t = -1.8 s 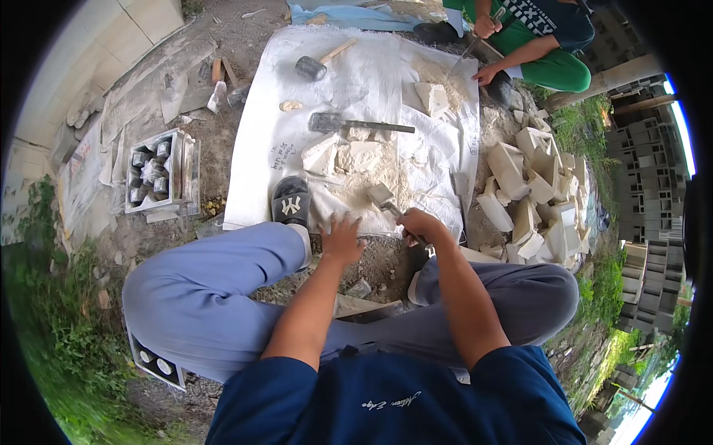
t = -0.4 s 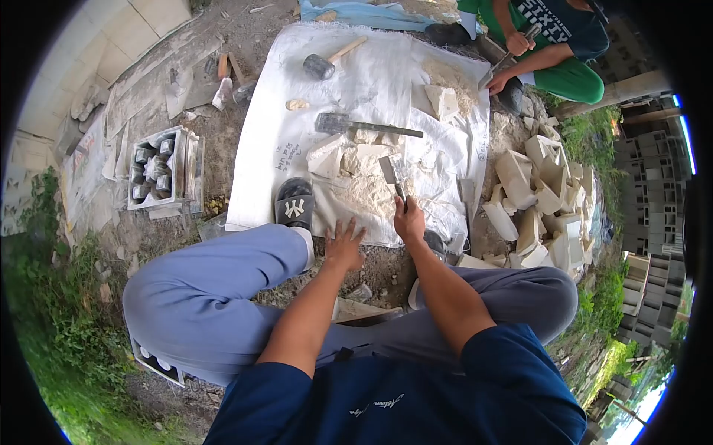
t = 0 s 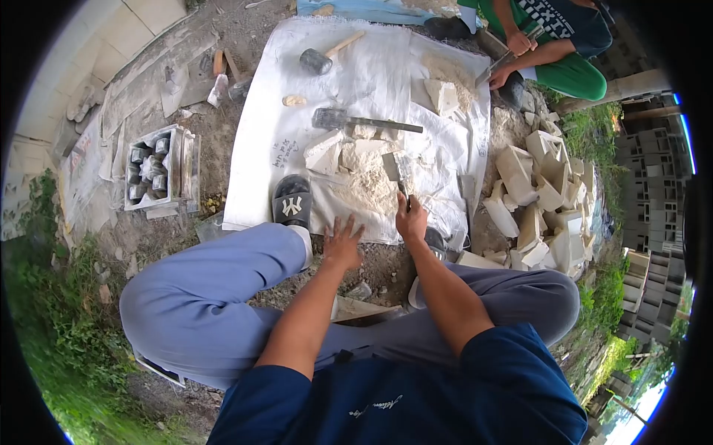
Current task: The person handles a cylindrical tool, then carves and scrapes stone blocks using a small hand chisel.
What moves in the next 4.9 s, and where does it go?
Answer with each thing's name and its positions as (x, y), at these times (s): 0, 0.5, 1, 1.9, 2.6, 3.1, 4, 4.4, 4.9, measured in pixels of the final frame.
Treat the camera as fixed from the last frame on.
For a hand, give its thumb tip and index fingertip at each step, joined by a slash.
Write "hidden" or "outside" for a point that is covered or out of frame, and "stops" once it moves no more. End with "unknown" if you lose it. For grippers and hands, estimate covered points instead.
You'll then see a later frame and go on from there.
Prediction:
metal hand chisel with wide flat blade: (400, 180) (394, 185) (391, 186) (397, 183) (381, 186) (389, 186) (384, 192) (380, 199) (374, 206)
left hand: (361, 255)/(363, 225) (361, 254)/(363, 226) (367, 243)/(363, 228) (370, 224)/(375, 225) (371, 226)/(376, 229) (371, 227)/(376, 232) (371, 228)/(377, 233) (372, 231)/(375, 236) (350, 229)/(358, 235)
right hand: (399, 195)/(405, 206) (395, 198)/(395, 215) (394, 198)/(397, 214) (401, 194)/(405, 216) (387, 201)/(394, 215) (391, 201)/(398, 217) (390, 203)/(397, 218) (387, 212)/(392, 224) (382, 217)/(389, 230)

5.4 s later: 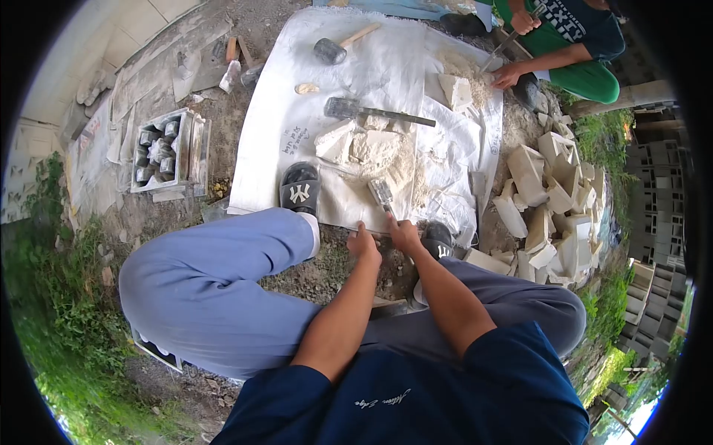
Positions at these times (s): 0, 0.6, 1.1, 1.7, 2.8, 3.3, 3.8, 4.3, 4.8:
metal hand chisel with wide flat blade: (384, 200) (415, 188) (385, 196) (399, 189) (404, 197) stops
left hand: (359, 220)/(365, 225) (368, 219)/(375, 226) (365, 220)/(371, 224) (364, 219)/(369, 226) (362, 193)/(357, 193) (363, 200)/(357, 194) (367, 187)/(362, 186) (368, 167)/(372, 167) (367, 170)/(371, 166)
right hand: (389, 211)/(396, 226) (417, 201)/(417, 221) (394, 208)/(403, 223) (404, 201)/(409, 219) (408, 209)/(408, 230) stops

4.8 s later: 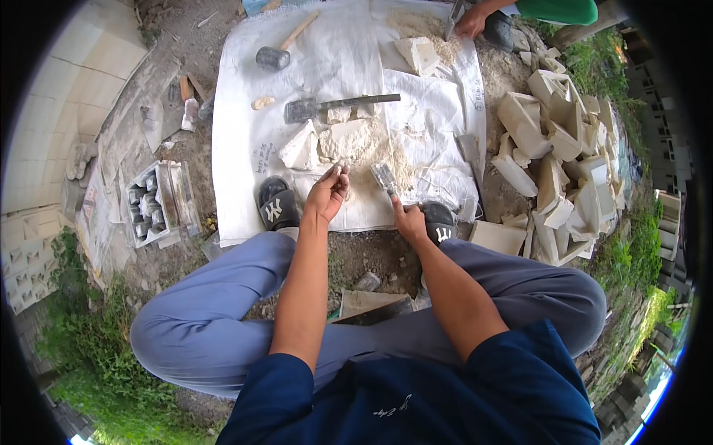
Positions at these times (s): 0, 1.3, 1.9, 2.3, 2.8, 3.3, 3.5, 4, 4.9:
left hand: (335, 170)/(339, 164) (355, 194)/(353, 196) (337, 192)/(338, 191) (337, 193)/(337, 192) (362, 201)/(361, 194) (375, 200)/(368, 196) (374, 198)/(367, 197) (333, 176)/(334, 176) (343, 213)/(331, 191)
right hand: (393, 197)/(401, 216) (392, 213)/(402, 231) (391, 213)/(401, 230) (392, 214)/(400, 233) (400, 207)/(402, 234) (404, 202)/(402, 233) (407, 201)/(404, 231) (407, 199)/(404, 230) (385, 206)/(395, 228)

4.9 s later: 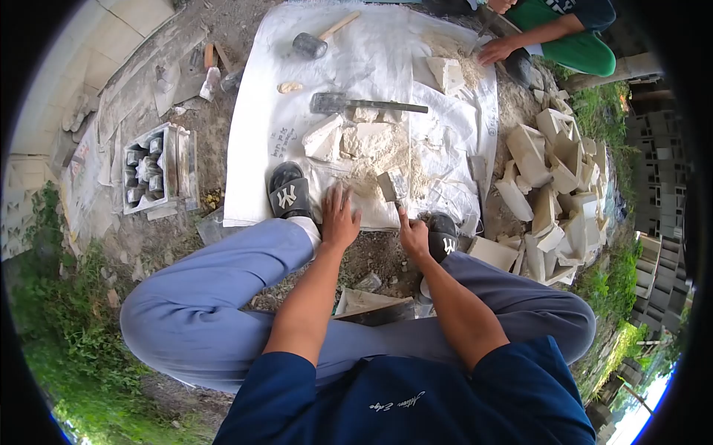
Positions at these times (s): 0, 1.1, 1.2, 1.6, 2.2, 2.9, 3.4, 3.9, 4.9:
metal hand chisel with wide flat blade: (396, 192) (387, 176) (395, 173) (405, 181) (397, 164) (392, 158) (397, 151) (376, 148) (367, 157)
left hand: (358, 210)/(350, 186) (351, 180)/(342, 169) (352, 173)/(343, 158) (361, 156)/(355, 141) (353, 137)/(339, 123) (357, 138)/(346, 130) (358, 157)/(350, 146) (352, 150)/(342, 141) (347, 153)/(333, 146)
right hand: (401, 209)/(405, 232) (400, 199)/(409, 203) (412, 199)/(415, 201) (427, 197)/(424, 199) (434, 123)/(420, 153) (413, 135)/(413, 161) (411, 129)/(413, 154) (386, 119)/(398, 146) (368, 133)/(381, 161)

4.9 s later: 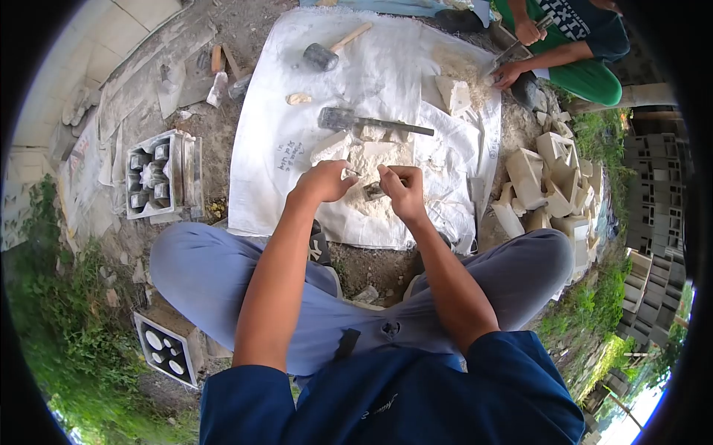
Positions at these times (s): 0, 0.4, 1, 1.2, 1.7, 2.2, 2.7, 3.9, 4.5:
metal hand chisel with wide flat blade: (378, 189) (372, 188) (363, 189) (360, 190) (362, 188) (358, 190) (348, 187) (390, 182) (399, 170)
left hand: (356, 178)/(343, 168) (353, 180)/(342, 166) (350, 175)/(336, 164) (351, 176)/(337, 164) (348, 175)/(337, 164) (334, 176)/(328, 168) (327, 177)/(320, 172) (354, 175)/(341, 166) (356, 170)/(342, 161)
right hand: (380, 166)/(390, 193) (369, 166)/(376, 190) (366, 166)/(372, 191) (363, 170)/(369, 191) (372, 166)/(373, 188) (360, 167)/(366, 190) (348, 165)/(357, 190) (400, 159)/(402, 185) (417, 156)/(419, 180)

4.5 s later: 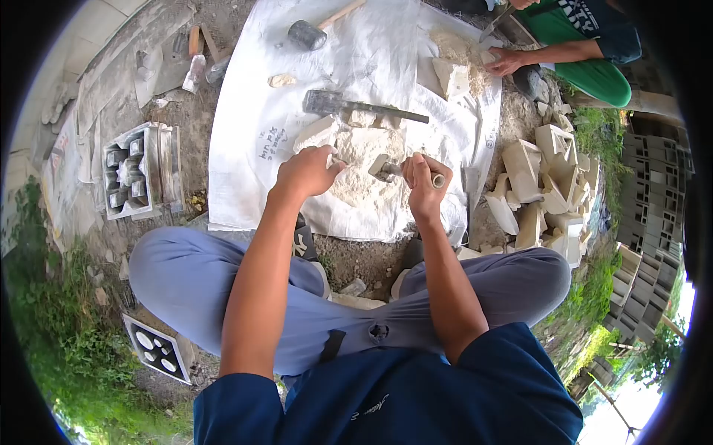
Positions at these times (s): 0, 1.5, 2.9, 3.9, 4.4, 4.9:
metal hand chisel with wide flat blade: (391, 169) (409, 139) (384, 151) (369, 153) (395, 165) (392, 174)
left hand: (342, 165)/(328, 154) (363, 147)/(350, 135) (332, 159)/(329, 151) (320, 154)/(319, 147) (327, 154)/(325, 145) (323, 158)/(321, 149)
right hand: (411, 154)/(413, 180) (433, 130)/(433, 152) (404, 129)/(409, 154) (386, 121)/(394, 149) (422, 132)/(425, 159) (411, 142)/(414, 166)

